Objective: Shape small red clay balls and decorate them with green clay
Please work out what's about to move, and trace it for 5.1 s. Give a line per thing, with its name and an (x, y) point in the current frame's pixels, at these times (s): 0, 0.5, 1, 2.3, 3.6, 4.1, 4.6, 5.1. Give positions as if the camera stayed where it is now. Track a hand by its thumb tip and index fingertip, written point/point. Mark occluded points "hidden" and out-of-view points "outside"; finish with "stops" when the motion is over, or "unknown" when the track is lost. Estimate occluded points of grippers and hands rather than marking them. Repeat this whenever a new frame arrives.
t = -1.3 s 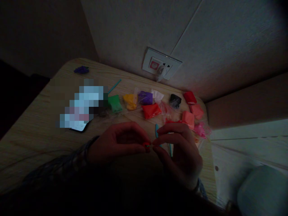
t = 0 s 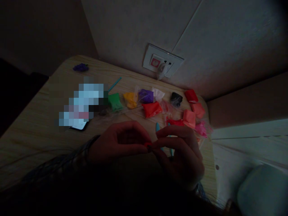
small red clay ball: (148, 145) (147, 146) (147, 146) (140, 128) (137, 125) (139, 128) (141, 131) (141, 131)
left hand: (150, 152)/(148, 143) (150, 151)/(147, 143) (150, 152)/(147, 144) (144, 132)/(141, 125) (139, 131)/(139, 120) unknown
right hand: (154, 146)/(154, 146) (159, 144)/(155, 147) (161, 147)/(154, 149) (147, 142)/(145, 140) (147, 138)/(144, 136) stops

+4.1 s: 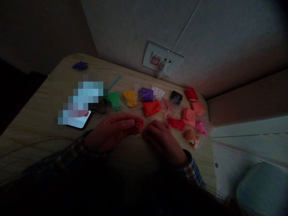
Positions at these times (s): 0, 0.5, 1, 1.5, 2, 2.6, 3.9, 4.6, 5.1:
small red clay ball: (139, 126) (141, 129) (141, 129) (141, 128) (146, 133) (147, 134) (146, 134) stops
right hand: (145, 136)/(143, 137) (147, 134)/(145, 136) (146, 135)/(145, 135) (148, 131)/(147, 133) (157, 126)/(158, 130) (152, 129)/(152, 133) (151, 130)/(151, 133) (148, 133)/(148, 135) (149, 132)/(148, 136)

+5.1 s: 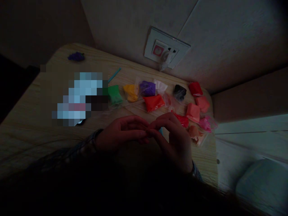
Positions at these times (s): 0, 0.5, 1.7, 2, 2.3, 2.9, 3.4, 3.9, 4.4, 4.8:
small red clay ball: (148, 132) (148, 132) (151, 137) (151, 137) (151, 138) (151, 139) (151, 139) (151, 139) stops
left hand: (149, 135)/(149, 127) (149, 136)/(148, 127) (153, 143)/(155, 136) (154, 143)/(154, 135) (154, 143)/(155, 136) (155, 145)/(154, 140) (155, 146)/(155, 139) (155, 144)/(155, 139) (155, 144)/(157, 138) (154, 142)/(154, 135)
right hand: (150, 128)/(150, 131) (149, 130)/(149, 132) (155, 132)/(151, 134) (155, 133)/(154, 135) (156, 135)/(154, 135) (156, 136)/(155, 139) (155, 137)/(155, 138) (155, 136)/(156, 139) (158, 135)/(157, 136) (159, 134)/(159, 130)

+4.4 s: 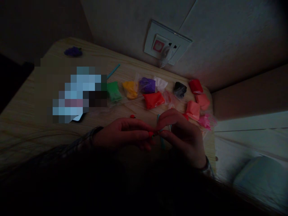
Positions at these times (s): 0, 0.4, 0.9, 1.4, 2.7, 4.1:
small red clay ball: (151, 134) (150, 134) (148, 131) (149, 130) (152, 120) hidden
tiny green clay leaf: (156, 134) (154, 132) (151, 128) hidden hidden hidden
left hand: (155, 141)/(157, 135) (154, 139)/(154, 132) (153, 137)/(149, 129) (154, 139)/(148, 128) (84, 112)/(56, 88) unknown
right hand: (158, 132)/(156, 133) (159, 131)/(159, 127) (152, 131)/(153, 129) (152, 129)/(156, 131) (153, 122)/(153, 120) unknown

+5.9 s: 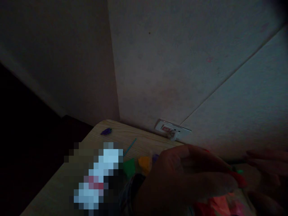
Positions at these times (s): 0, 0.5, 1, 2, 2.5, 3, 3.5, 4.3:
small red clay ball: (239, 180) (260, 195) hidden hidden hidden hidden hidden hidden
tiny green clay leaf: (240, 172) (263, 185) hidden hidden hidden hidden hidden hidden
left hand: (245, 191)/(224, 172) (261, 199)/(248, 186) unknown

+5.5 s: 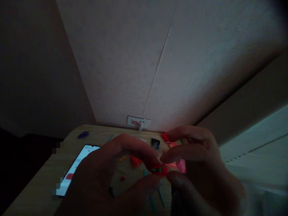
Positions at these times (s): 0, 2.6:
left hand: (159, 173)/(156, 160) (157, 173)/(145, 159)
right hand: (171, 168)/(162, 163) (160, 174)/(155, 163)

